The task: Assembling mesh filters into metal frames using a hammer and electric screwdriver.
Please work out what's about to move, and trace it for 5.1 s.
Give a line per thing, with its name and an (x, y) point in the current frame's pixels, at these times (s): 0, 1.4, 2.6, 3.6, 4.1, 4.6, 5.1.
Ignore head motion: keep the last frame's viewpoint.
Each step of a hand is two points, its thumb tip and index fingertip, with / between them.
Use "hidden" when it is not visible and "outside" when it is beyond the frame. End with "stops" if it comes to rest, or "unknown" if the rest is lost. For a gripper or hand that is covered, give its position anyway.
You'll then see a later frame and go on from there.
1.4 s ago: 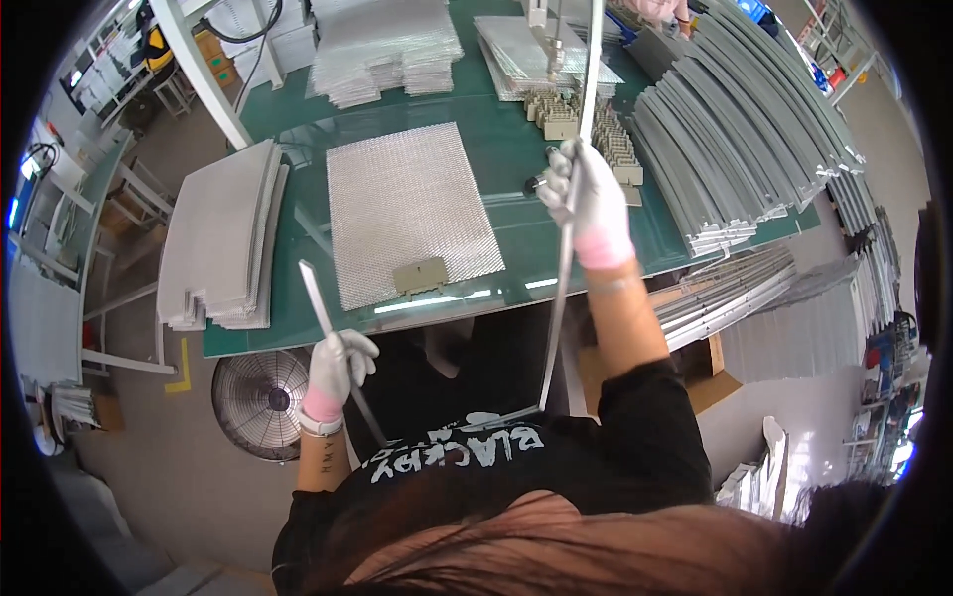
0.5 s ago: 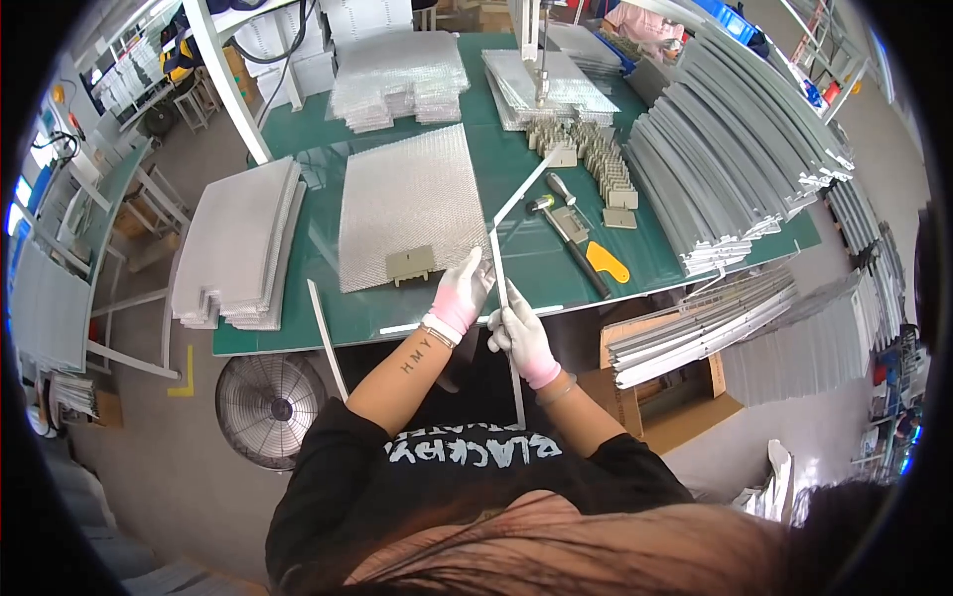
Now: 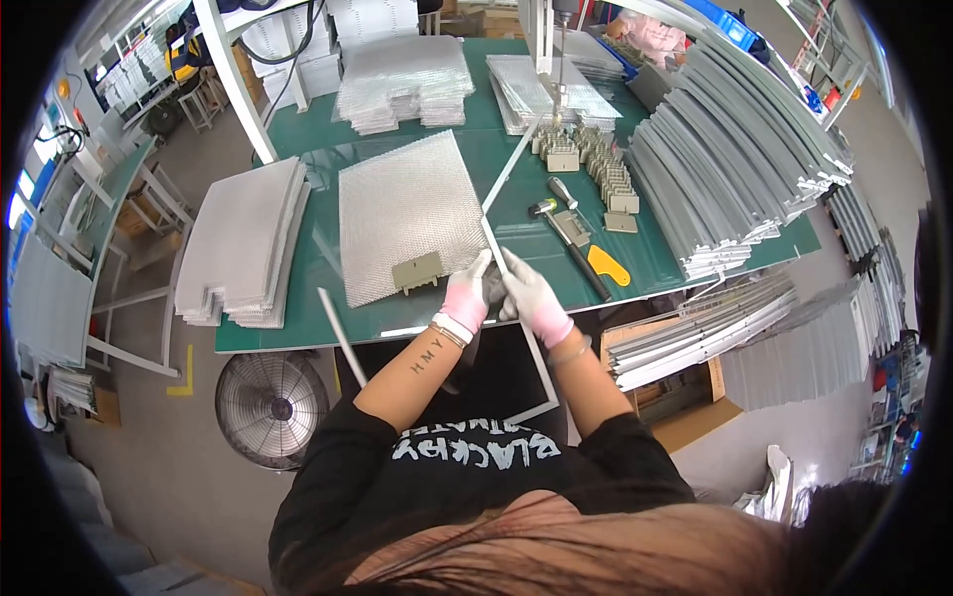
mesh filter panel with latch: (411, 218) (360, 182) (406, 160) (409, 215) (345, 148) (415, 297) (412, 304)
aluminium filter frame: (514, 298) (526, 290) (538, 201) (546, 221) (507, 231) (512, 274) (521, 282)
left hand: (482, 253)/(496, 253) (299, 339)/(297, 325) (346, 267)/(343, 243) (353, 283)/(347, 239) (328, 288)/(334, 277) (373, 334)/(386, 312) (459, 306)/(473, 287)
right hand: (503, 276)/(498, 251) (502, 292)/(497, 262) (504, 248)/(498, 229) (515, 244)/(512, 204) (568, 213)/(566, 217) (589, 349)/(589, 335) (580, 338)/(580, 320)

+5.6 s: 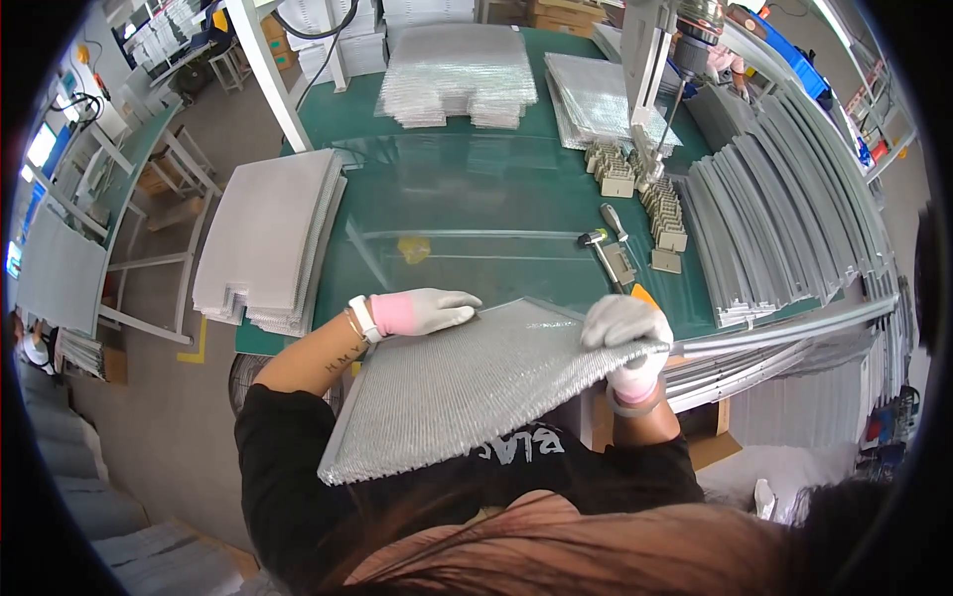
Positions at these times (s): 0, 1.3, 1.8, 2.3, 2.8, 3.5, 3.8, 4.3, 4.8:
mesh filter panel with latch: (476, 384) (454, 254) (457, 245) (444, 273) (445, 262) (434, 286) (421, 284) (423, 268) (424, 273)
aluminium filter frame: (543, 310) (557, 283) (556, 282) (527, 291) (536, 296) (429, 237) (401, 227) (405, 205) (411, 210)
left hand: (469, 312)/(475, 303) (408, 324)/(374, 301) (397, 326)/(370, 301) (326, 277)/(326, 266) (321, 251)/(326, 237) (343, 255)/(331, 235) (336, 230)/(251, 210) (318, 222)/(291, 201) (328, 232)/(304, 201)
right hand: (627, 368)/(612, 346) (588, 207)/(586, 210) (597, 199)/(588, 184) (601, 236)/(591, 216) (580, 216)/(582, 161) (502, 239)/(437, 209) (510, 238)/(436, 209) (507, 218)/(430, 186) (507, 221)/(451, 190)

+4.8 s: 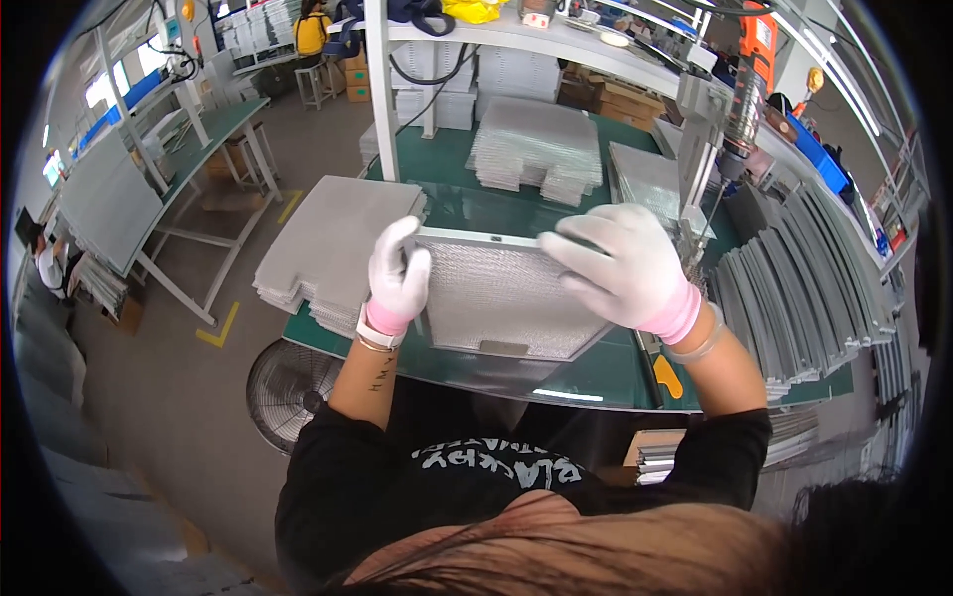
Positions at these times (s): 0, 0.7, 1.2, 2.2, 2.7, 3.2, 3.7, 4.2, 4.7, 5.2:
mesh filter panel with latch: (503, 298) (466, 249) (486, 245) (522, 237) (518, 235) (520, 234) (521, 229) (519, 228) (509, 238) (479, 343)
aluminium filter frame: (503, 246) (472, 224) (490, 229) (525, 225) (521, 226) (523, 224) (524, 220) (522, 218) (511, 230) (479, 343)
hammer with black handle: (648, 372) (662, 335) (673, 287) (627, 347) stops
orange electric screwdriver with screw feeder: (749, 82) (749, 82) (749, 82) (722, 113) (744, 148) (724, 142) (699, 141) (698, 145) (729, 136) (720, 148)
left hand: (418, 252)/(407, 220) (593, 293)/(626, 268) (611, 266)/(624, 210) (644, 284)/(621, 276) (646, 276)/(639, 262) (643, 272)/(641, 260) (642, 279)/(635, 268) (643, 276)/(639, 251) (615, 299)/(600, 292) (453, 406)/(464, 389)
right hand: (579, 264)/(550, 232) (665, 369)/(673, 339) (690, 339)/(691, 289) (776, 94)/(762, 57) (799, 85)/(764, 47) (770, 86)/(734, 55) (731, 109)/(693, 79) (713, 134)/(679, 105) (780, 80)/(754, 66) (759, 119)/(716, 101)

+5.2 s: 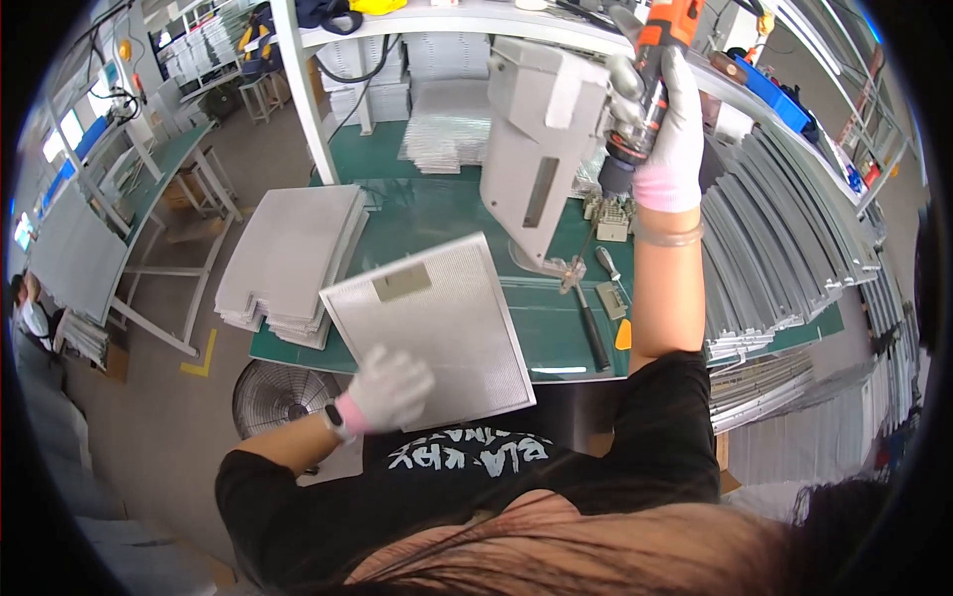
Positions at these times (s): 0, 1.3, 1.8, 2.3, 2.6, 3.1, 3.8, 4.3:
mesh filter panel with latch: (435, 331) (525, 412) (528, 422) (522, 406) (476, 337) (465, 322) stops
aluminium filter frame: (435, 331) (523, 394) (527, 408) (520, 378) (476, 337) (465, 322) stops
hammer with black handle: (587, 317) (587, 317) (587, 317) (587, 317) (587, 317) (587, 317) (464, 269) (423, 262)
orange electric screwdriver with screw feeder: (643, 92) (598, 178) (590, 215) (597, 174) (659, 75) (693, 43) stops
left hand: (416, 398)/(422, 380) (503, 392)/(508, 368) (507, 405)/(516, 379) (505, 379)/(501, 355) (480, 262)/(468, 250) (410, 310)/(413, 286) (398, 394)/(403, 371) (421, 413)/(409, 374)
right hand: (677, 51)/(627, 42) (635, 169)/(572, 124) (609, 254)/(550, 210) (647, 163)/(579, 126) (660, 69)/(682, 39) (617, 309)/(628, 279) (483, 295)/(476, 261) (445, 284)/(435, 257)

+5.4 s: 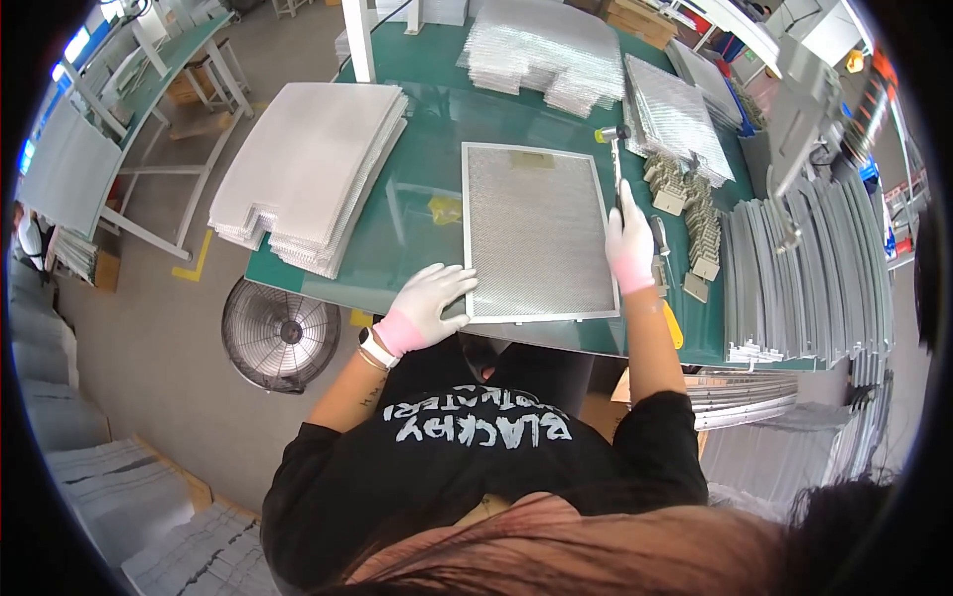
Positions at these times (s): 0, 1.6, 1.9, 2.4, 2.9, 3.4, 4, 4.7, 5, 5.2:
mesh filter panel with latch: (536, 231) (534, 314) (855, 268) (864, 238) (885, 256) (885, 256) hidden hidden hidden hidden
aluminium filter frame: (536, 231) (542, 301) (855, 268) (864, 238) (885, 256) (885, 256) hidden hidden hidden hidden
hammer with black handle: (618, 186) (661, 278) stops
dull grey notched mesh sheet: (305, 167) (305, 167) (305, 167) (305, 154) (288, 150) (513, 248) (523, 235) stops
shiny notched mesh sheet: (545, 42) (545, 42) (545, 42) (545, 42) (545, 42) (545, 42) (561, 39) (540, 187) (528, 219) (528, 225)
left hand: (463, 312)/(474, 283) (408, 330)/(408, 320) (322, 216)/(287, 186) (317, 209)/(286, 188) (228, 170)/(223, 151) (526, 328)/(523, 300) (503, 11)/outside (464, 259)/(446, 214) (461, 267)/(434, 218) (462, 268)/(433, 222)
right hand: (611, 215)/(620, 184) (637, 323)/(643, 302) (853, 416)/(862, 409) (887, 320)/(884, 332) (781, 353)/(791, 336) (557, 290)/(558, 263) (563, 282)/(561, 255) (597, 279)/(638, 241) (571, 298)/(602, 264) (568, 295)/(600, 262)

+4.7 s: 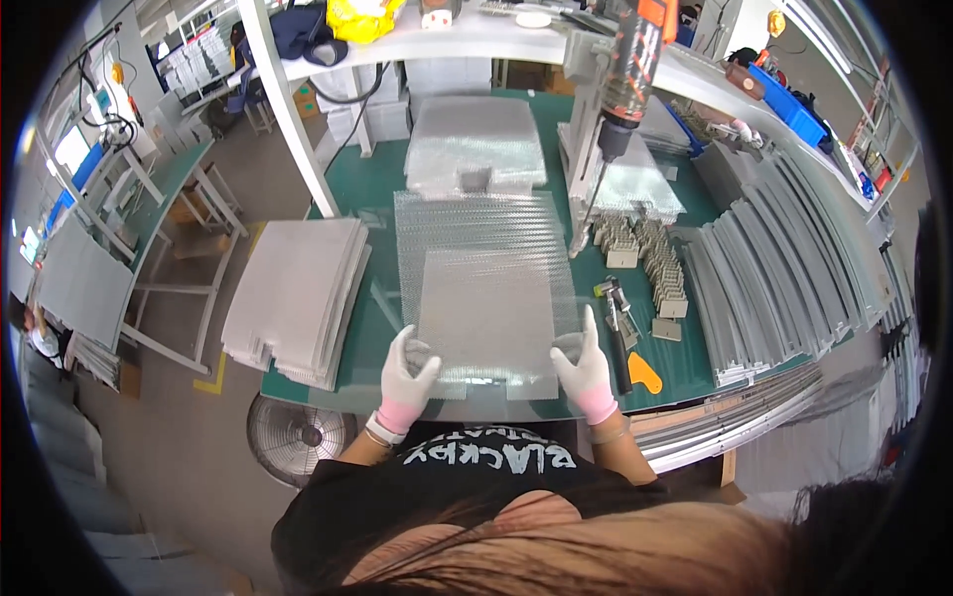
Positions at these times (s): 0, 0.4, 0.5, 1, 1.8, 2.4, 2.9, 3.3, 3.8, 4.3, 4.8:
shiny notched mesh sheet: (484, 286) (485, 313) (486, 318) (486, 320) (490, 303) (490, 303) (490, 303) (490, 303) hidden hidden hidden
shiny silver mesh sheet: (628, 176) (628, 176) (628, 176) (628, 176) (597, 160) (611, 154) (594, 139) (457, 217) (491, 288) stops
left hand: (433, 359)/(412, 325) (439, 364)/(408, 326) (440, 365)/(409, 329) (441, 368)/(412, 331) (441, 349)/(436, 315) (447, 345)/(441, 320) (471, 324)/(467, 292) (419, 306)/(413, 280) (456, 341)/(434, 306) stops
right hand: (556, 352)/(590, 307) (542, 372)/(566, 335) (539, 370)/(564, 334) (537, 369)/(552, 339) (596, 203)/(603, 202) (649, 168)/(659, 168) (661, 201)/(666, 182) (556, 332)/(574, 296) (548, 332)/(571, 294) (542, 338)/(555, 309) (537, 340)/(548, 312)

